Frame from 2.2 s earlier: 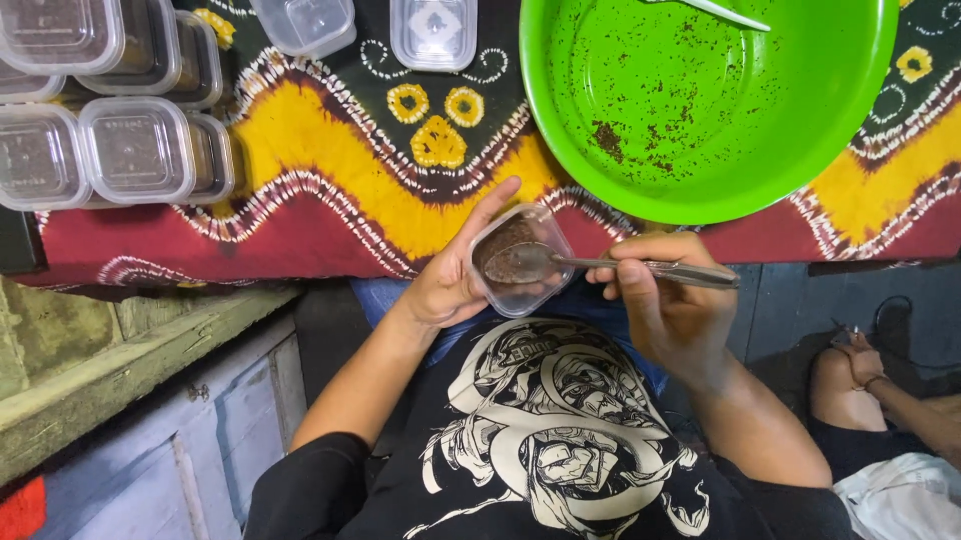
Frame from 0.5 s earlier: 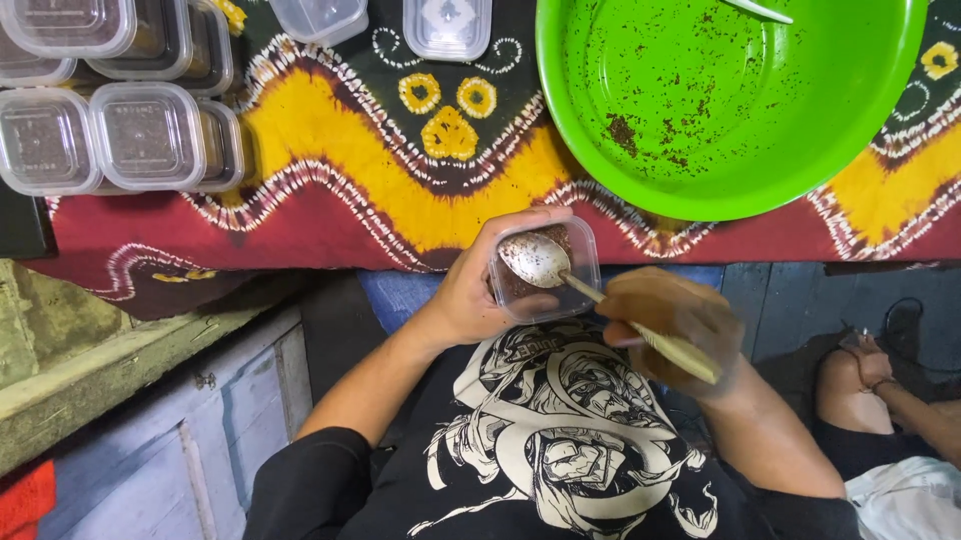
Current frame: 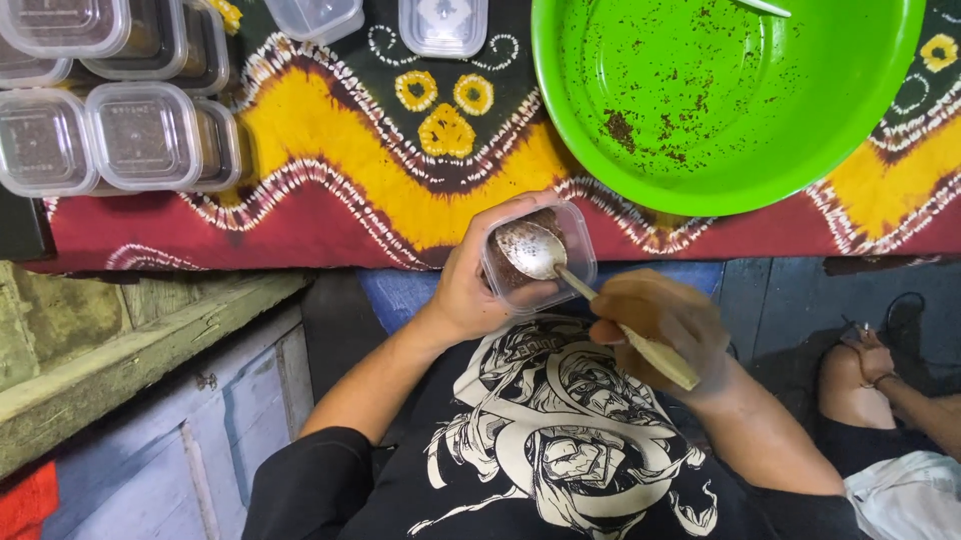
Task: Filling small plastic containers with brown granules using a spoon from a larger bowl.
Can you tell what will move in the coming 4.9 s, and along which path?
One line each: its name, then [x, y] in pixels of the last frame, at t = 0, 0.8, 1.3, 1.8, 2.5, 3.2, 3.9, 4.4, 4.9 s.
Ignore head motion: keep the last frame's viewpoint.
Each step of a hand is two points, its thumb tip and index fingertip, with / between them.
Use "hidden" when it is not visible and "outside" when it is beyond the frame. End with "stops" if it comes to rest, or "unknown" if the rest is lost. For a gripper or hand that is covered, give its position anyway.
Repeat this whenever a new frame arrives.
small clear plastic container with brown granules: [536, 256] [547, 265] [549, 290] [530, 283] [545, 304] [552, 311] [563, 280] [572, 165] [564, 190]
metal spoon: [593, 299] [591, 329] [651, 281] [648, 286] [613, 282] [623, 282] [672, 236] [725, 35] [697, 86]
left hand: [568, 288]/[535, 201] [570, 293]/[532, 205] [517, 328]/[550, 232] [482, 296]/[557, 222] [498, 273]/[578, 259] [515, 255]/[594, 282] [500, 289]/[590, 214] [501, 209]/[593, 101] [492, 196]/[600, 143]
right hand: [596, 333]/[599, 310] [576, 355]/[589, 339] [694, 292]/[665, 275] [683, 289]/[649, 277] [623, 281]/[603, 273] [636, 264]/[611, 275] [691, 236]/[678, 214] outside/[736, 6] [725, 60]/[696, 75]

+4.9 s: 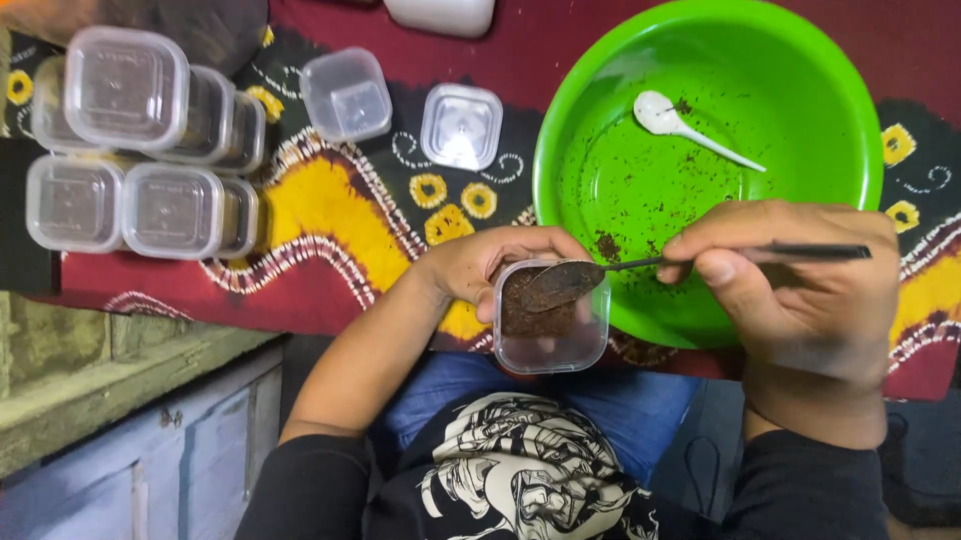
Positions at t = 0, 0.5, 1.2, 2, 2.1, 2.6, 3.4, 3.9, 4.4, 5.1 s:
small clear plastic container with brown granules: [550, 315] [549, 317] [546, 318] [534, 293] [540, 291] [544, 289] [542, 287] [548, 281] [555, 266] [566, 257]
metal spoon: [668, 261] [649, 274] [654, 281] [809, 195] [794, 188] [697, 198] [713, 231] [786, 185] [628, 293] [669, 300]
left hand: [483, 315]/[587, 274] [483, 305]/[589, 285] [484, 308]/[592, 282] [488, 262]/[588, 266] [492, 262]/[588, 259] [497, 259]/[596, 266] [497, 259]/[594, 262] [497, 273]/[590, 242] [499, 266]/[602, 219] [515, 287]/[579, 197]
right hand: [692, 249]/[669, 249] [657, 260]/[649, 258] [669, 264]/[658, 260] [896, 174]/[874, 177] [860, 176]/[819, 174] [719, 202]/[701, 188] [741, 205]/[720, 219] [855, 134]/[824, 153] [672, 375]/[660, 349] [734, 325]/[723, 318]

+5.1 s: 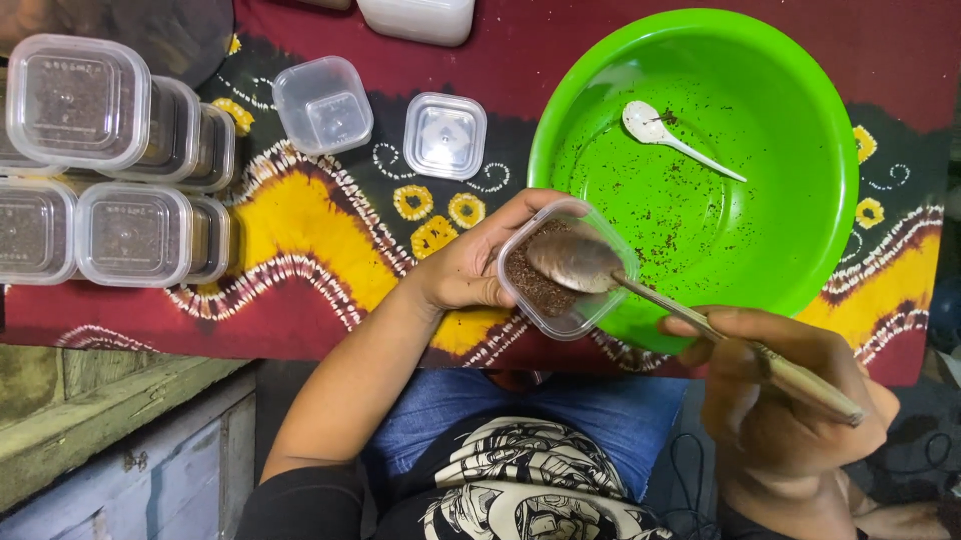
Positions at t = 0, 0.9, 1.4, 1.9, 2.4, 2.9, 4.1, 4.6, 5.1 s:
small clear plastic container with brown granules: [565, 268] [571, 266] [570, 272] [573, 283] [593, 256] [666, 197] [660, 213] [643, 201] [650, 148]
metal spoon: [673, 309] [613, 349] [618, 342] [628, 345] [769, 210] [818, 186] [794, 181] [900, 193] [838, 183]
left hand: [514, 302]/[574, 207] [525, 306]/[583, 209] [524, 304]/[590, 213] [523, 311]/[594, 224] [529, 274]/[625, 171] [605, 137]/[714, 151] [614, 128]/[713, 180] [593, 120]/[698, 169] [577, 180]/[686, 109]
right hand: [741, 332]/[727, 324] [607, 394]/[641, 368] [628, 371]/[631, 359] [632, 391]/[644, 391] [829, 192]/[806, 187] [850, 185]/[837, 177] [823, 156]/[804, 172] outside [889, 184]/[872, 180]

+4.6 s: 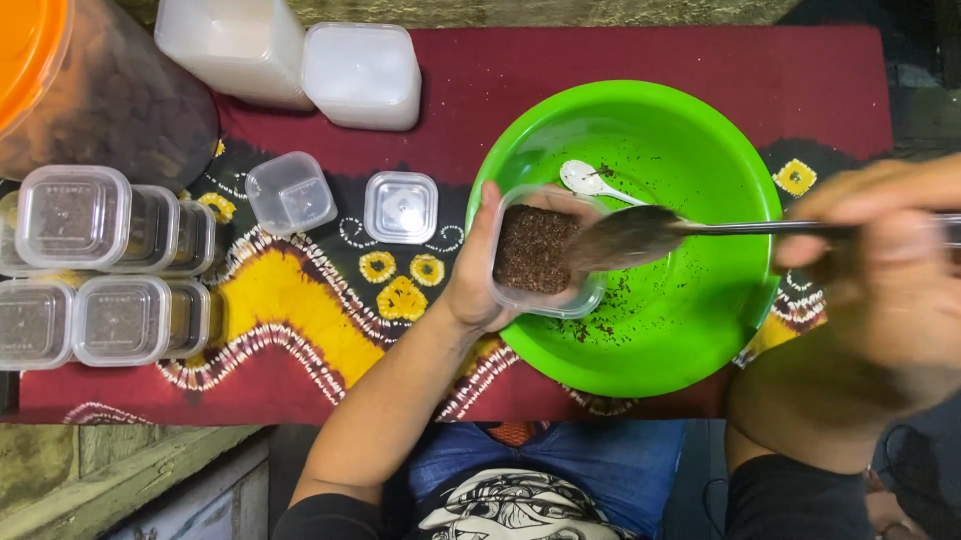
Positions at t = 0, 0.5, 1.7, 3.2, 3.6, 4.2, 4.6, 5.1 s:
small clear plastic container with brown granules: [547, 252] [526, 210] [616, 239] [598, 250] [607, 256] [619, 257] [629, 247] [623, 252]
metal spoon: [758, 228] [742, 218] hidden [635, 262] stops
left hand: [491, 188]/[590, 220] [457, 244]/[560, 173] [624, 308]/[609, 188] [622, 316]/[600, 194] [623, 323]/[610, 197] [617, 321]/[609, 196] [624, 314]/[622, 176] [617, 306]/[625, 192]
right hand: [877, 207]/[825, 214] [791, 214]/[777, 211] [777, 294]/[820, 180] [691, 347]/[731, 198] [729, 347]/[769, 210] [774, 280]/[853, 191] [636, 298]/[762, 212] [745, 310]/[809, 213]

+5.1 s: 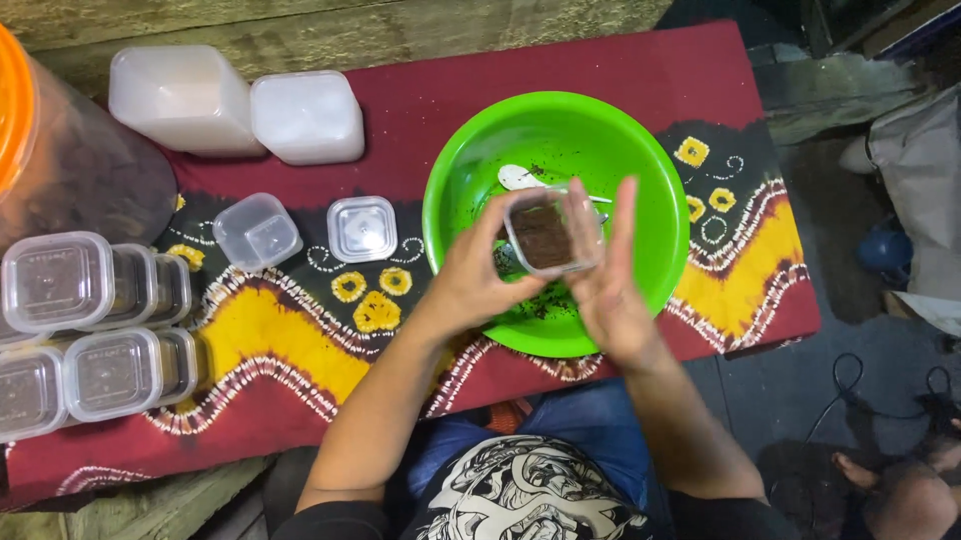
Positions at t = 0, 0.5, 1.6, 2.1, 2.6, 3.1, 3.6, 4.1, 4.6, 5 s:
small clear plastic container with brown granules: [553, 233] [550, 230] [553, 229] [547, 224] [561, 222] [557, 229] [553, 236] [550, 230] [562, 212] [550, 221]
left hand: [557, 278]/[545, 183] [554, 281]/[543, 186] [552, 278]/[537, 191] [556, 274]/[533, 182] [558, 282]/[524, 168] [553, 284]/[534, 192] [549, 286]/[543, 186] [548, 278]/[544, 179] [560, 278]/[520, 159] [548, 272]/[524, 171]
right hand: [651, 260]/[685, 178] [656, 255]/[699, 177] [623, 283]/[643, 185] [662, 247]/[693, 176] [552, 275]/[655, 172] [660, 239]/[678, 165] [682, 256]/[685, 173] [686, 233]/[706, 160] [549, 265]/[650, 166] [692, 217]/[762, 166]

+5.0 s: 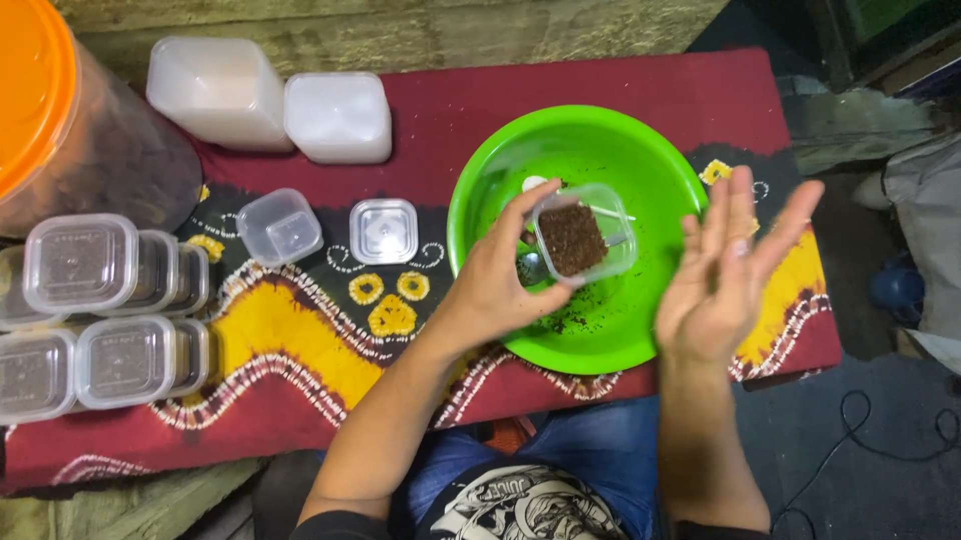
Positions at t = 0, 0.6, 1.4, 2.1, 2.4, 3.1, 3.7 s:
small clear plastic container with brown granules: [583, 234] [595, 250] [587, 245] [598, 256] [595, 248] [601, 242] [577, 228]
left hand: [576, 285]/[560, 182] [583, 300]/[582, 183] [589, 295]/[565, 194] [597, 304]/[586, 204] [589, 295]/[568, 177] [581, 296]/[564, 186] [581, 280]/[547, 196]
right hand: [729, 239]/[799, 193] [741, 267]/[757, 188] [564, 292]/[690, 197] [713, 273]/[748, 187] [597, 293]/[706, 180] [579, 287]/[711, 194] [667, 255]/[753, 183]

